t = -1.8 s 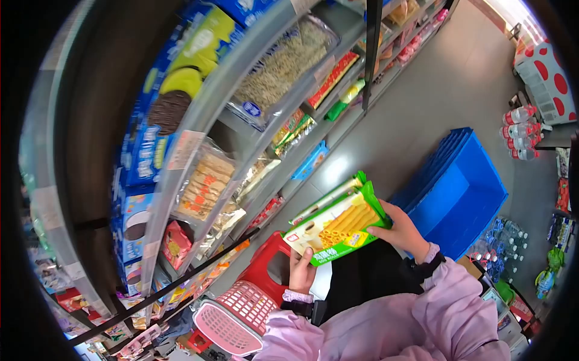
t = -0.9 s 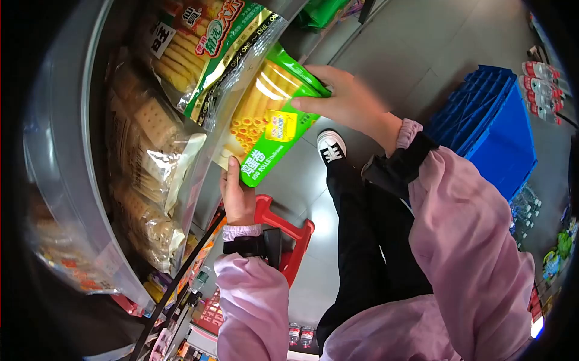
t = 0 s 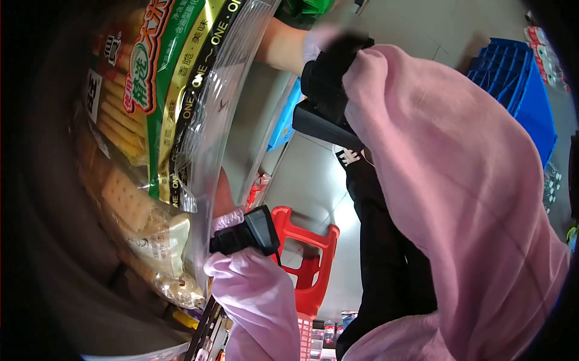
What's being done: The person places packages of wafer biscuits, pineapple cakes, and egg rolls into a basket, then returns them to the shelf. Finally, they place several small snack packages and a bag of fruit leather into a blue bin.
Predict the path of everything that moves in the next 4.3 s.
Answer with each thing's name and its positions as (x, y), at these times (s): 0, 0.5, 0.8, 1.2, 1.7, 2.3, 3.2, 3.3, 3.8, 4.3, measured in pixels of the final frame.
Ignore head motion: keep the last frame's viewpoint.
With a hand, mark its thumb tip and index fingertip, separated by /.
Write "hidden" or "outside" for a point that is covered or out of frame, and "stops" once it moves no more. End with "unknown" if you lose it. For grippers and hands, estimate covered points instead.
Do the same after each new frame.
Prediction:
green and yellow egg roll packs: (239, 132) (228, 120) (240, 113) (238, 108) (253, 104) stops
left hand: (181, 159)/(183, 144) (209, 165)/(193, 156) (232, 171)/(208, 158) (236, 164)/(221, 155) (272, 215)/(252, 205) outside/(384, 358) outside outside outside outside
right hand: (205, 55)/(210, 38) (230, 63)/(218, 35) (279, 75)/(258, 45) (291, 70)/(275, 52) (368, 182)/(364, 150) outside unknown

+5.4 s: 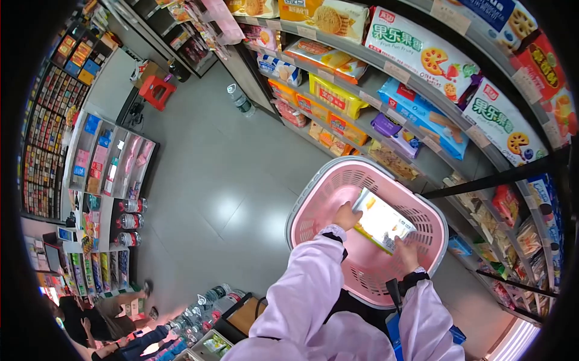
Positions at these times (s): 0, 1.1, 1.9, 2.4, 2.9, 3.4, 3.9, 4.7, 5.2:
white egg roll packs with green edges: (382, 221) (375, 229) (470, 306) (496, 320) (494, 314) (480, 285) (468, 245) (465, 220) (465, 221)
left hand: (363, 213)/(349, 204) (355, 221)/(353, 212) (439, 313)/(440, 287) (478, 321)/(480, 304) (480, 316)/(476, 304) (467, 284)/(460, 275) (457, 239)/(448, 237) (456, 202)/(455, 197) (457, 207)/(457, 200)
right hand: (396, 240)/(398, 237) (391, 247)/(394, 238) (456, 334)/(467, 318) (479, 341)/(488, 330) (484, 330)/(491, 318) (474, 300)/(478, 288) (471, 255)/(470, 250) (471, 229)/(471, 226) (474, 230)/(473, 226)

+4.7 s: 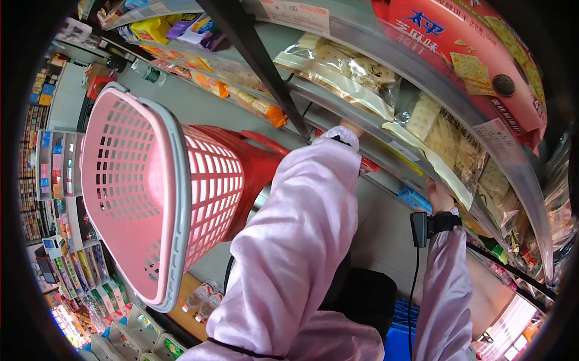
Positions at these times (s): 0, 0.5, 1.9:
white egg roll packs with green edges: (404, 155) (395, 155) (387, 155)
left hand: (375, 118)/(373, 111) (371, 126)/(370, 113) (318, 300)/(322, 284)
right hand: (432, 175)/(432, 170) (433, 176)/(433, 169) (351, 342)/(356, 327)

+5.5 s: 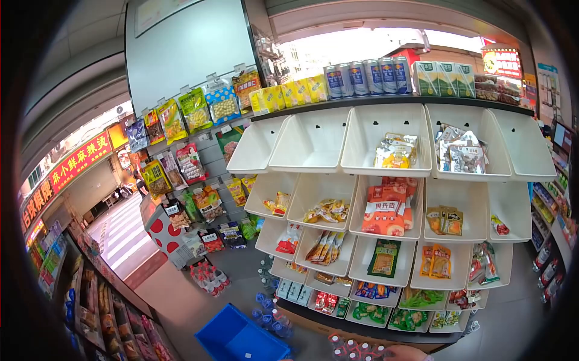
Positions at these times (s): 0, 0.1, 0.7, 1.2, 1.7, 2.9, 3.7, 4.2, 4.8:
red and yellow snack packs: (277, 203) (277, 203) (277, 203) (277, 203) (277, 203) (268, 197) (262, 273) (304, 339) (296, 347)

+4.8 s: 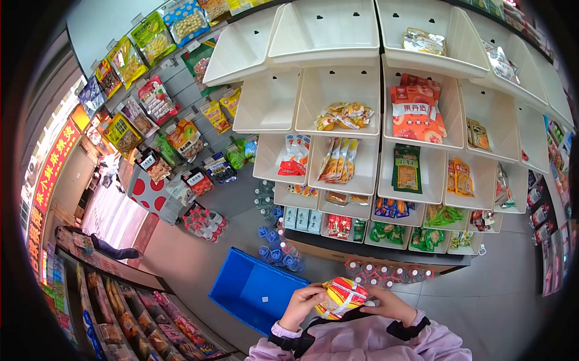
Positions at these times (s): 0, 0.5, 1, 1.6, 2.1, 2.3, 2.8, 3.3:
red and yellow snack packs: (341, 297) (277, 329) (220, 334) (230, 305) (257, 286) (267, 290) (280, 300) (284, 297)
left hand: (323, 296)/(327, 292) (249, 327)/(254, 323) (197, 332)/(201, 328) (210, 300)/(215, 296) (244, 283)/(249, 281) (255, 284)/(261, 284) (275, 294)/(277, 295) (279, 296)/(282, 298)
right hand: (362, 312)/(360, 290) (275, 339)/(270, 315) (225, 347)/(224, 334) (236, 313)/(238, 306) (258, 286)/(263, 288) (267, 292)/(273, 293) (278, 299)/(281, 303) (281, 293)/(283, 296)

